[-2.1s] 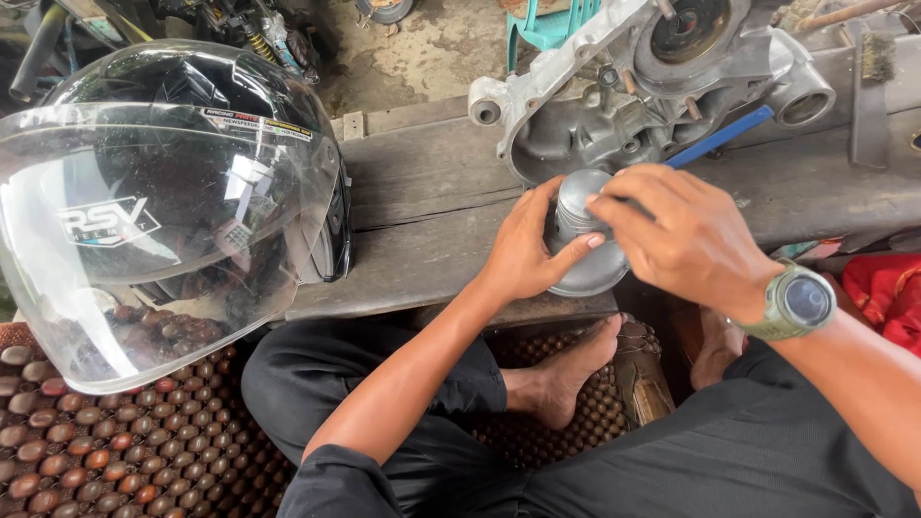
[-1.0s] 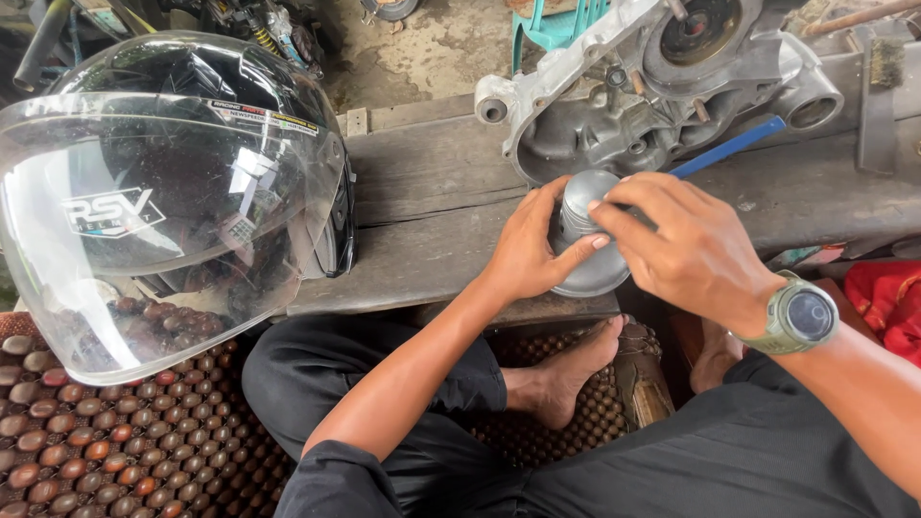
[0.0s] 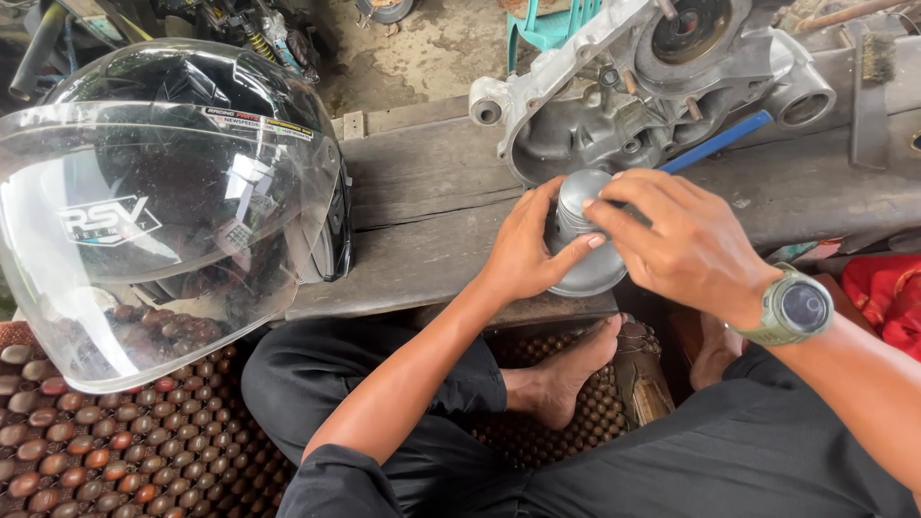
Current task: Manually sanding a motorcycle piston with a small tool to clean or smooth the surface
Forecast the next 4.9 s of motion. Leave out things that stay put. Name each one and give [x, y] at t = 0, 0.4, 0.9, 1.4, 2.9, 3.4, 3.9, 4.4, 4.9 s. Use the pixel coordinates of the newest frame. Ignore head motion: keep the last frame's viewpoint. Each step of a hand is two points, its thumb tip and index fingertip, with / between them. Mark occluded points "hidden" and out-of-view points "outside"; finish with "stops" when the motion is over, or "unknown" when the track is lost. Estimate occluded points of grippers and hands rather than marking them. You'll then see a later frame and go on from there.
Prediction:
right hand: [614, 217]/[596, 208] [612, 220]/[592, 214] [629, 200]/[604, 193] [628, 199]/[608, 190] [610, 220]/[594, 216] [620, 210]/[601, 202] [632, 197]/[607, 190] [620, 216]/[597, 206] [612, 220]/[595, 218]

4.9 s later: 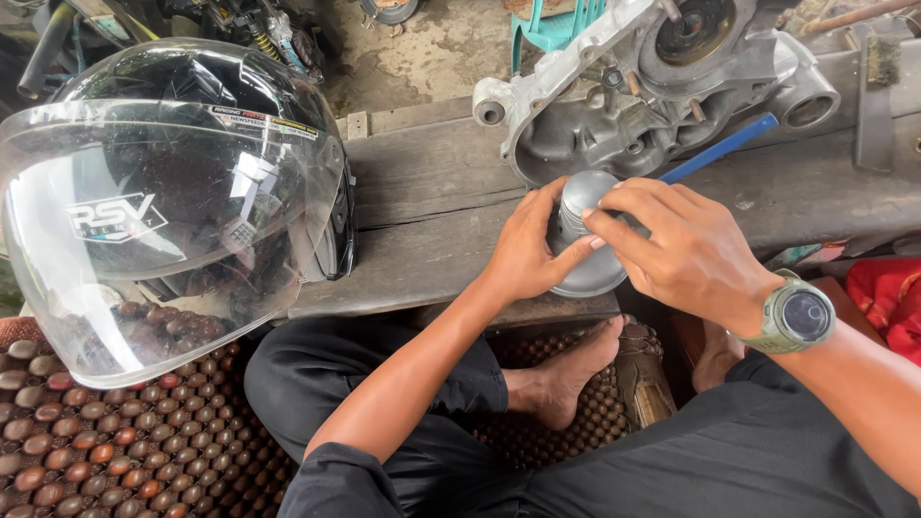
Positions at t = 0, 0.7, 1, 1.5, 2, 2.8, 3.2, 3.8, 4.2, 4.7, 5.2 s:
blue hacksaw blade: [708, 154] [716, 150] [716, 148] [713, 153] [705, 156] [723, 145] [725, 142] [707, 154] [719, 150] [705, 157] [700, 160]
right hand: [612, 221]/[595, 218] [626, 207]/[603, 200] [632, 204]/[605, 196] [622, 218]/[601, 204] [607, 229]/[593, 219] [629, 204]/[611, 196] [637, 196]/[609, 193] [614, 221]/[595, 213] [636, 211]/[601, 202] [613, 222]/[594, 213] [602, 230]/[594, 227]

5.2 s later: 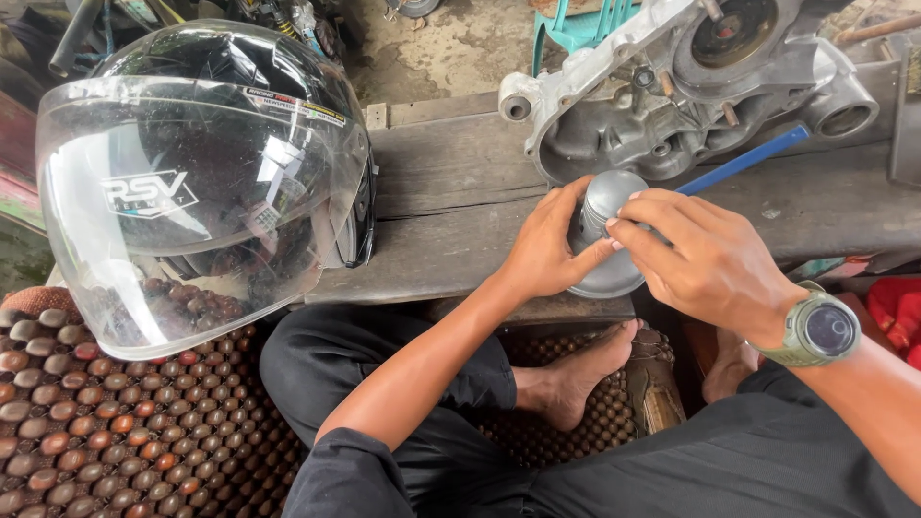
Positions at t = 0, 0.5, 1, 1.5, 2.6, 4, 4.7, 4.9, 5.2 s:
blue hacksaw blade: [735, 164] [744, 157] [756, 151] [752, 155] [755, 154] [755, 154] [744, 158] [750, 160] [757, 154]
right hand: [628, 231]/[620, 227] [636, 219]/[633, 218] [649, 205]/[644, 206] [649, 209]/[640, 208] [652, 212]/[639, 207] [649, 213]/[635, 210] [635, 222]/[632, 221] [637, 221]/[632, 218] [652, 207]/[640, 207]

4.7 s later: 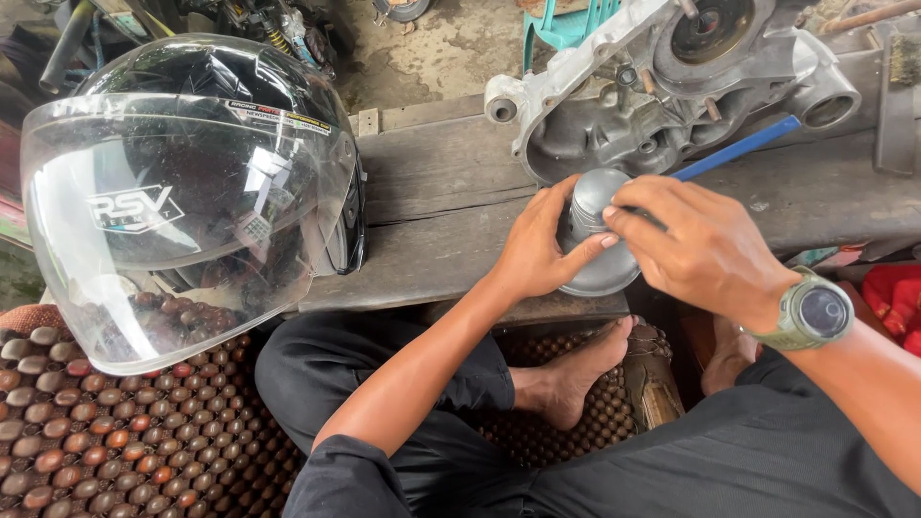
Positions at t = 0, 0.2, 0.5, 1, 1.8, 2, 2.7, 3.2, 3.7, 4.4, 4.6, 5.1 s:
blue hacksaw blade: [727, 152] [733, 154] [739, 148] [730, 154] [723, 157] [728, 152] [726, 151] [737, 139] [731, 142] [741, 138] [720, 147] [730, 143]
right hand: [622, 219]/[618, 218] [623, 219]/[619, 215] [638, 204]/[626, 204] [625, 221]/[616, 219] [620, 229]/[615, 231] [628, 220]/[621, 215] [628, 223]/[611, 216] [645, 200]/[623, 191] [638, 211]/[616, 204] [648, 203]/[622, 196] [628, 224]/[604, 224] [632, 218]/[613, 210]

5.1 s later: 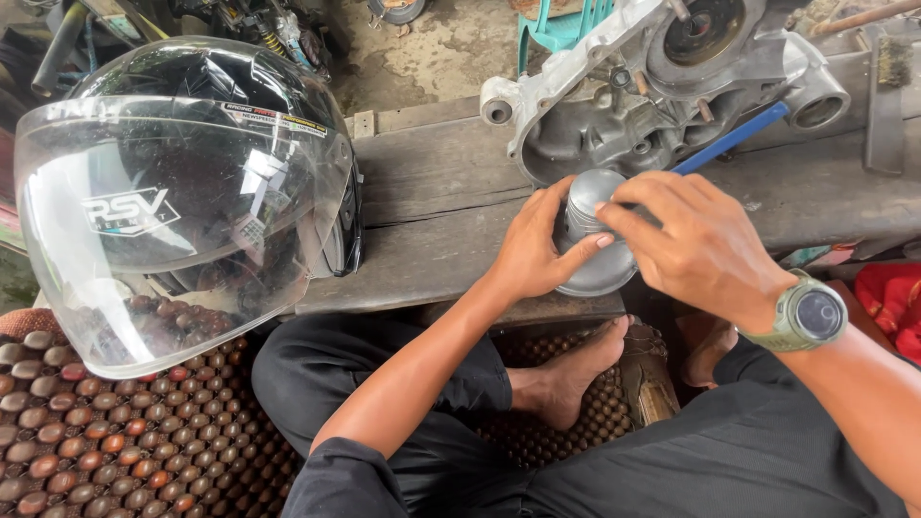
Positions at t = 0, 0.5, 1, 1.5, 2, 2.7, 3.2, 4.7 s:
blue hacksaw blade: [721, 145] [728, 146] [710, 155] [722, 150] [727, 150] [734, 153] [720, 164] [742, 166]
right hand: [626, 219]/[607, 211] [635, 215]/[611, 206] [614, 230]/[598, 228] [631, 217]/[611, 208] [636, 215]/[614, 203] [641, 208]/[623, 199] [623, 222]/[608, 213] [647, 206]/[632, 192]

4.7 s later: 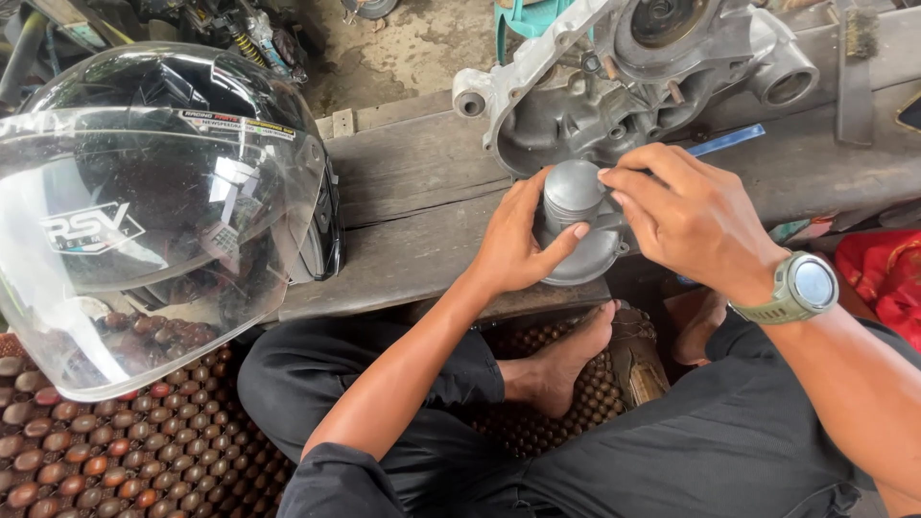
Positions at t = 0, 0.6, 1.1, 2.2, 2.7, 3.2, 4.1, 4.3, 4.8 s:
blue hacksaw blade: [712, 144] [707, 148] [702, 184] [694, 123] [683, 123] [704, 126] [686, 136] [708, 126] [686, 131]
left hand: [584, 227]/[570, 172] [586, 230]/[561, 176] [587, 229]/[562, 157] [589, 228]/[558, 154] [585, 222]/[562, 160] [582, 229]/[555, 154] [581, 226]/[560, 154] [582, 226]/[560, 156] [581, 226]/[556, 148]
right hand: [622, 189]/[606, 176] [617, 194]/[607, 180] [602, 210]/[597, 208] [611, 190]/[596, 184] [601, 198]/[584, 191] [618, 190]/[600, 181] [599, 217]/[582, 210] [616, 193]/[597, 185] [597, 213]/[581, 208]

